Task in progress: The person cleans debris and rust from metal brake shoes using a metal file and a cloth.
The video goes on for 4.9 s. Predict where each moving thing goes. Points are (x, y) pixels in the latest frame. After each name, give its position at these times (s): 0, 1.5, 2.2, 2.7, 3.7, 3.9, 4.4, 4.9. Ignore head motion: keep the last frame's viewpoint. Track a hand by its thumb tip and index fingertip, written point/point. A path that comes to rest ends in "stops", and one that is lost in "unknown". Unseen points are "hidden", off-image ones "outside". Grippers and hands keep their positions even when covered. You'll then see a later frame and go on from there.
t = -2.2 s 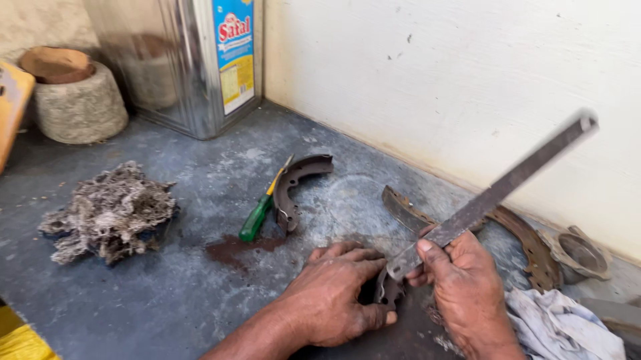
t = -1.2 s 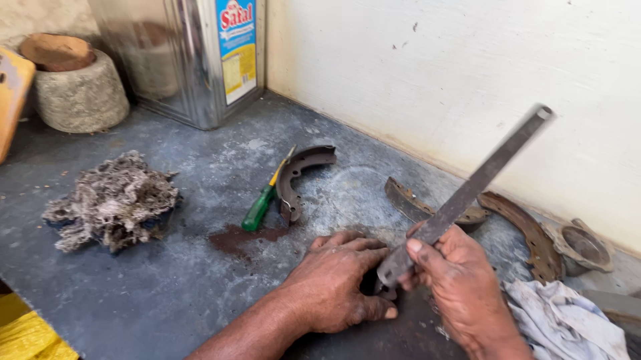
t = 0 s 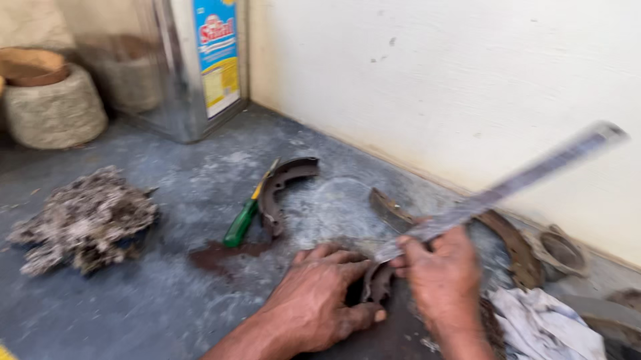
long flat metal file blade: (499, 191) (483, 192) (548, 222) (500, 213) (564, 224) (542, 208) (503, 198) (515, 208)
curved rusty brake shoe: (378, 280) (380, 284) (384, 269) (388, 283) (387, 285) (383, 280) (381, 283) (378, 283)
left hand: (376, 322)/(366, 265) (381, 321)/(372, 272) (377, 319)/(367, 274) (396, 318)/(366, 281) (372, 312)/(365, 282) (368, 307)/(364, 269) (366, 312)/(363, 274) (365, 313)/(361, 280)
right hand: (404, 235)/(413, 227) (404, 241)/(406, 239) (445, 235)/(450, 237) (416, 240)/(425, 237) (454, 242)/(464, 233) (438, 239)/(444, 239) (411, 236)/(419, 231) (423, 238)/(425, 236)

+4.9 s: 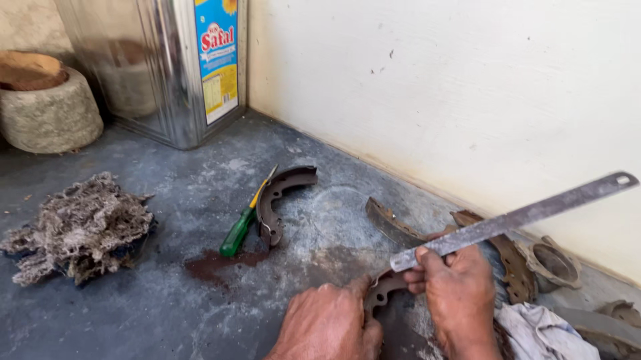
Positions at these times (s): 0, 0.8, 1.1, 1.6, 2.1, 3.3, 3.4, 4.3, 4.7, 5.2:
long flat metal file blade: (513, 220) (528, 212) (583, 233) (527, 230) (497, 207) (573, 240) (566, 243) (531, 217) (528, 226) (530, 226)
left hand: (363, 328)/(358, 293) (367, 323)/(366, 273) (366, 325)/(360, 281) (376, 320)/(354, 295) (365, 313)/(373, 289) (361, 308)/(361, 275) (359, 313)/(355, 278) (361, 316)/(364, 277) stops
right hand: (422, 249)/(423, 248) (428, 249)/(437, 252) (457, 251)/(470, 245) (440, 250)/(447, 251) (408, 249)/(411, 250) (456, 258)/(467, 254) (455, 254)/(465, 248) (433, 244)/(440, 247) (432, 247)/(436, 249) (439, 240)/(442, 240)

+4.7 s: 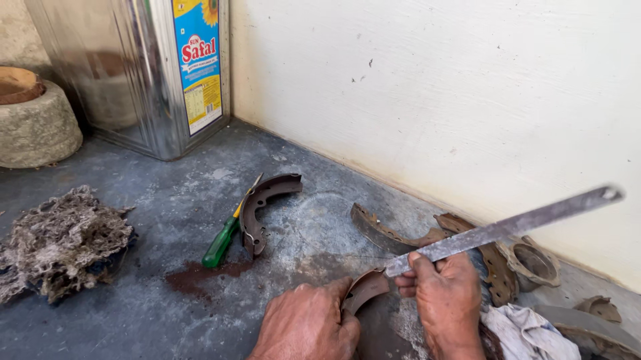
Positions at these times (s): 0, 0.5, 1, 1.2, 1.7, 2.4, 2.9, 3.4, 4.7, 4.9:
long flat metal file blade: (503, 229) (504, 229) (507, 224) (496, 215) (466, 214) (476, 215) (447, 215) (498, 210) (463, 214) (463, 219)
curved rusty brake shoe: (354, 298) (351, 299) (351, 299) (352, 301) (352, 302) (351, 302) (353, 303) (354, 309) (338, 304) (338, 300)
left hand: (341, 325)/(343, 289) (340, 326)/(343, 287) (341, 325)/(342, 285) (340, 329)/(343, 291) (344, 325)/(343, 293) (344, 324)/(349, 294) (344, 322)/(333, 318) (381, 337)/(341, 297) (341, 321)/(337, 270) (340, 312)/(337, 269)
right hand: (412, 252)/(417, 254) (419, 246)/(422, 245) (420, 242)/(421, 245) (404, 249)/(408, 243) (389, 250)/(393, 248) (393, 250)/(397, 245) (376, 255)/(383, 251) (385, 255)/(399, 244) (383, 242)/(394, 235) (386, 240)/(403, 232)

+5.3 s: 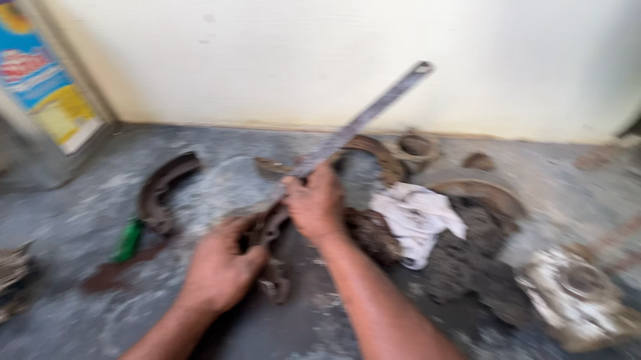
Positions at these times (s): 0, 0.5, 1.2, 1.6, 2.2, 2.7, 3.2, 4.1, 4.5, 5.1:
long flat metal file blade: (355, 127) (372, 118) (372, 136) (345, 119) (350, 123) (332, 120) (343, 125) (354, 132) (326, 135) (314, 136)
curved rusty brake shoe: (264, 236) (276, 231) (275, 234) (278, 233) (276, 233) (282, 235) (280, 236) (278, 232) (278, 239) (278, 247)
left hand: (259, 249)/(258, 216) (273, 247)/(269, 210) (272, 251)/(266, 225) (275, 247)/(273, 231) (274, 241)/(273, 221) (276, 242)/(276, 227) (279, 247)/(274, 227) (281, 280)/(277, 226) (283, 277)/(281, 230) (278, 290)/(278, 235)
right hand: (289, 180)/(300, 169) (301, 173)/(313, 161) (318, 176)/(325, 171) (295, 182)/(305, 172) (303, 184)/(309, 175) (292, 191)/(294, 176) (297, 192)/(302, 179) (308, 186)/(316, 183) (289, 196)/(294, 190) (282, 208)/(284, 198)

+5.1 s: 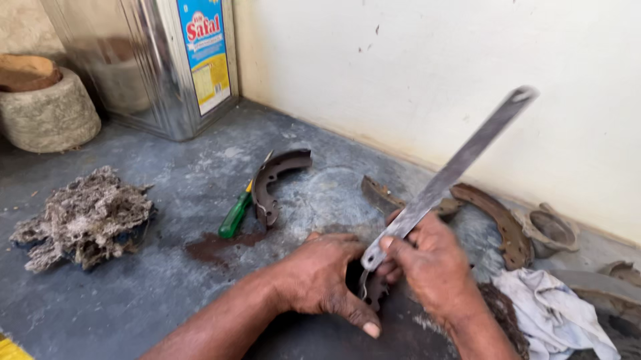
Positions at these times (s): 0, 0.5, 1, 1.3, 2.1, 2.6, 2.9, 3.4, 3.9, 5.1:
long flat metal file blade: (448, 177) (440, 178) (449, 205) (468, 196) (478, 196) (547, 210) (526, 209) (516, 187) (514, 205) (483, 203)
curved rusty brake shoe: (376, 284) (369, 285) (376, 257) (378, 259) (381, 253) (395, 256) (391, 257) (385, 258) (381, 262) (378, 257)
left hand: (372, 337)/(372, 267) (370, 322)/(371, 270) (368, 322)/(377, 252) (370, 320)/(378, 253) (372, 318)/(379, 254) (368, 325)/(381, 233) (365, 324)/(382, 238) (365, 320)/(382, 239) stops
right hand: (385, 241)/(388, 229) (379, 248)/(376, 240) (385, 260)/(388, 247) (392, 261)/(396, 244) (396, 256)/(397, 247) (441, 246)/(450, 241) (427, 238)/(436, 229) (420, 238)/(432, 241) (416, 243)/(428, 239) (399, 238)/(413, 238)

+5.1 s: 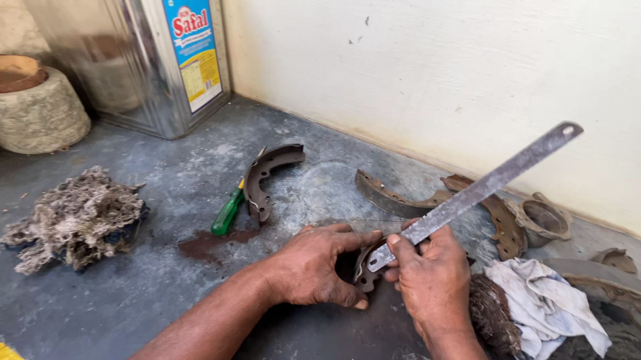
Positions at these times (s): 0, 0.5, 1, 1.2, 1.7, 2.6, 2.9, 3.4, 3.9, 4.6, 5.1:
long flat metal file blade: (475, 195) (460, 194) (460, 195) (438, 197) (452, 181) (467, 181) (458, 175) (457, 183) (443, 184) (495, 193) (465, 194)
right hand: (391, 232)/(405, 232) (384, 244)/(394, 239) (386, 244)/(397, 239) (374, 251)/(383, 247) (376, 245)/(385, 235) (386, 249)/(395, 245) (381, 251)/(388, 243) (386, 245)/(394, 240) (374, 253)/(384, 247) (397, 235)/(411, 235) (384, 239)/(397, 236)

